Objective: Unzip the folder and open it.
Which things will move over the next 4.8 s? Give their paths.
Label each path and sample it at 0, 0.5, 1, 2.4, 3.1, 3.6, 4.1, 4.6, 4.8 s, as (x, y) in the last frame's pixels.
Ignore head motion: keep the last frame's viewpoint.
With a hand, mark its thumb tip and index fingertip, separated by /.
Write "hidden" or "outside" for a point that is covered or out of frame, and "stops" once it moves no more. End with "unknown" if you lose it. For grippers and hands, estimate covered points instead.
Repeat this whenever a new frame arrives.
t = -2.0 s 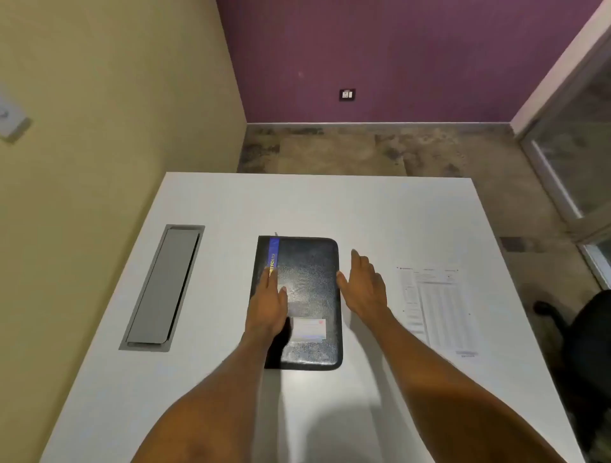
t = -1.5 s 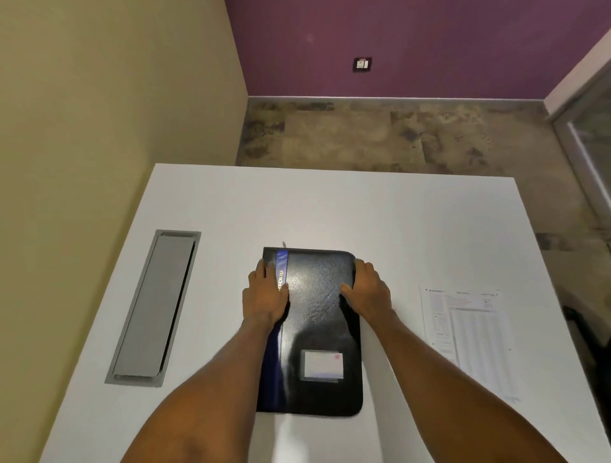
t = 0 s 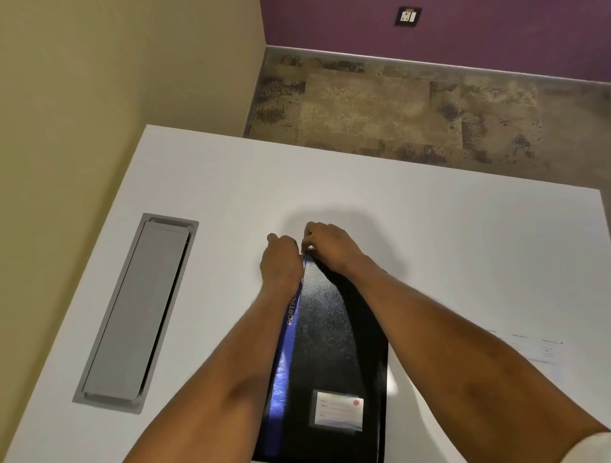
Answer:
left hand: (293, 256)/(292, 253) (294, 254)/(291, 255) (291, 255)/(292, 261) (395, 312)/(399, 281) (400, 329)/(399, 290) outside/(350, 420) outside/(358, 423) outside/(364, 422) outside/(362, 423)
right hand: (308, 254)/(306, 254) (345, 258)/(346, 257) (395, 291)/(393, 291) (389, 377)/(394, 372) outside outside outside outside outside

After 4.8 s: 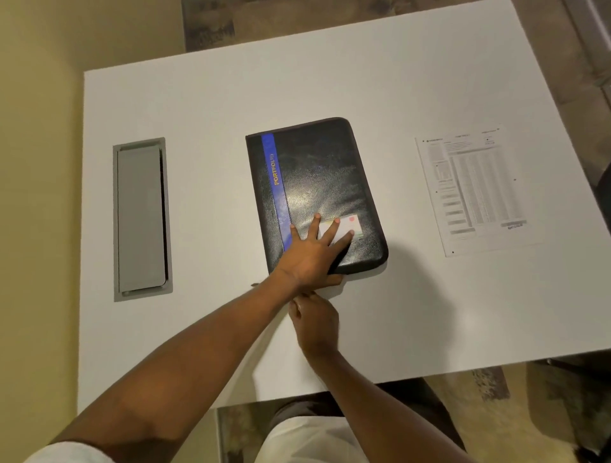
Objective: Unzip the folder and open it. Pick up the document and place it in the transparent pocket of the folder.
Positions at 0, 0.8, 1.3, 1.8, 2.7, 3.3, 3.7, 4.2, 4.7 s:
black zippered portfolio folder with blue stripe: (315, 198) (303, 199) (282, 213) (257, 221) stops
left hand: (342, 279)/(348, 232) (313, 277)/(305, 233) (232, 286)/(244, 288) (201, 302)/(206, 299) (214, 293)/(196, 275) (269, 255)/(246, 233) (417, 200)/(410, 187) (470, 198)/(466, 184) (453, 180)/(453, 184)
right hand: (291, 311)/(294, 316) (357, 283)/(358, 255) (347, 290)/(341, 252) (352, 287)/(345, 250) (354, 288)/(345, 252) (399, 236)/(399, 201) (493, 189)/(505, 165) (519, 180)/(530, 169) (518, 181)/(526, 171)

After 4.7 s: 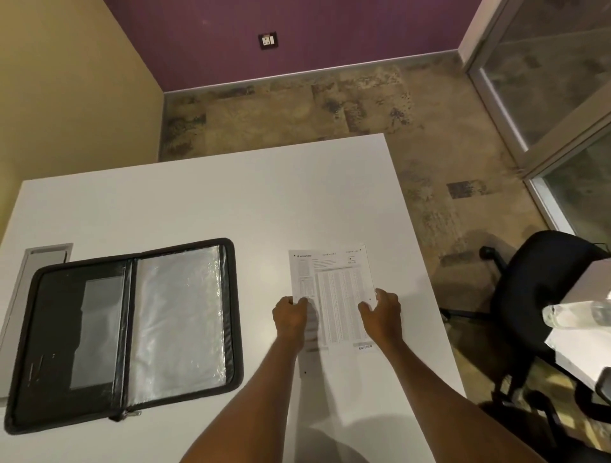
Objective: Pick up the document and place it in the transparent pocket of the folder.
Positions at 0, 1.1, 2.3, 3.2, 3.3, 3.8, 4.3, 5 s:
printed white paper document: (335, 306) (307, 282) (309, 290) (188, 328) (179, 328) (195, 289) (199, 245) (188, 209)
left hand: (303, 302)/(303, 307) (284, 283)/(285, 268) (285, 300)/(286, 291) (154, 340)/(163, 315) (141, 338)/(152, 316) (126, 286)/(128, 280) (140, 264)/(142, 264) (148, 264)/(154, 263)
right hand: (363, 305)/(377, 293) (335, 286)/(333, 271) (327, 300)/(332, 288) (199, 333)/(204, 314) (191, 331)/(194, 314) (200, 290)/(209, 277) (206, 243)/(209, 236) (195, 208)/(198, 197)

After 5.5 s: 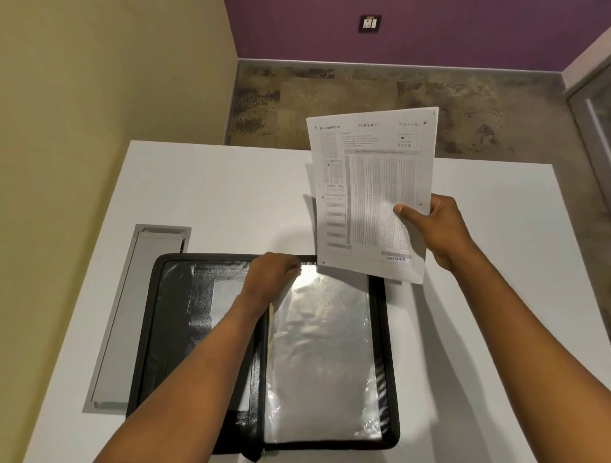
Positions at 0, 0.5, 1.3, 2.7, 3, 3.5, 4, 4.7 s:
printed white paper document: (372, 199) (346, 187) (303, 199) (301, 222) (306, 223) (308, 226) (310, 230) (315, 236)
left hand: (298, 268)/(299, 269) (302, 278)/(304, 277) (310, 286)/(313, 282) (354, 288)/(359, 293) (354, 308)/(359, 300) (366, 273)/(367, 275) (366, 267)/(367, 271) (359, 263)/(364, 264)
right hand: (398, 206)/(400, 192) (376, 195)/(375, 180) (332, 197)/(328, 192) (320, 219)/(315, 211) (325, 222)/(322, 216) (325, 225)/(323, 218) (327, 226)/(327, 221) (346, 226)/(347, 227)

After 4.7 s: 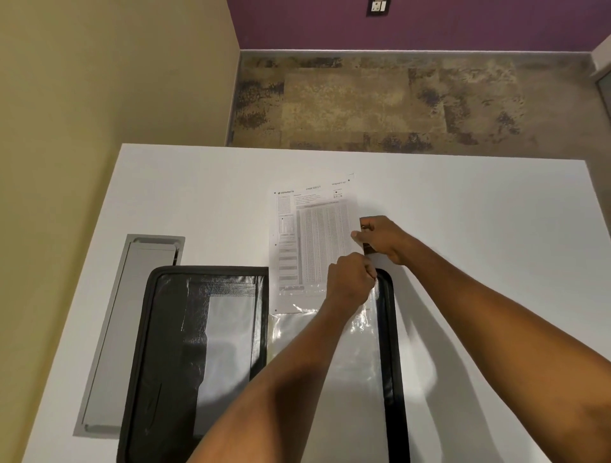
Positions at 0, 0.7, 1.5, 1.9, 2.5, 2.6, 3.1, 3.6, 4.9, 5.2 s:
printed white paper document: (317, 246) (319, 270) (315, 317) (327, 337) (328, 345) (328, 346) (323, 360) (322, 367) (331, 376) (331, 376)
left hand: (365, 276)/(371, 277) (370, 276)/(373, 275) (368, 276)/(373, 275) (342, 283)/(345, 269) (345, 284)/(349, 285) (345, 282)/(349, 284) (344, 281)/(346, 283) (290, 284)/(285, 290) (296, 281)/(298, 272) (324, 351)/(324, 301)
right hand: (351, 235)/(353, 236) (362, 235)/(363, 237) (362, 262)/(358, 257) (370, 277)/(355, 267) (355, 299)/(354, 278) (354, 297)/(356, 277) (356, 295)/(356, 286) (362, 291)/(364, 292) (385, 285)/(375, 290) (381, 290)/(375, 283)

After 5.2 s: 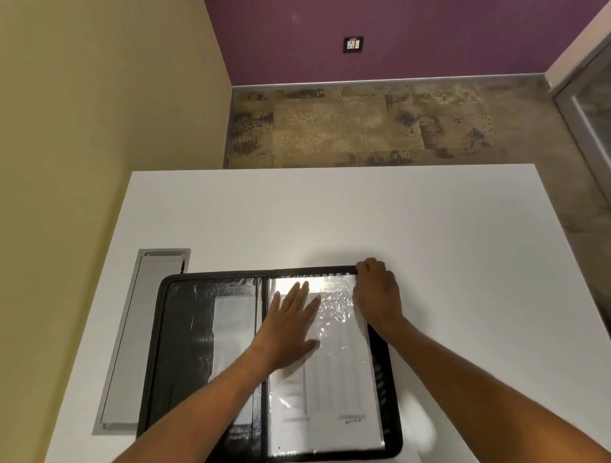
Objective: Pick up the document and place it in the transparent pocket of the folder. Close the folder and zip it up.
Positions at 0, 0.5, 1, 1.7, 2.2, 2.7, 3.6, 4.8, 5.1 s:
black zippered portfolio folder with blue stripe: (265, 361) (265, 361) (267, 362) (285, 381) (326, 426) (356, 382) (359, 373) stops
left hand: (319, 340)/(317, 296) (322, 343)/(316, 303) (180, 356)/(157, 338) (160, 378)/(152, 383) (266, 390)/(261, 390) (376, 428)/(372, 375) outside/(310, 427) outside outside
right hand: (365, 282)/(360, 276) (352, 386)/(361, 350) (353, 418)/(362, 377) (387, 452)/(394, 405) outside/(351, 417) (407, 438)/(424, 393) outside/(395, 453) outside outside

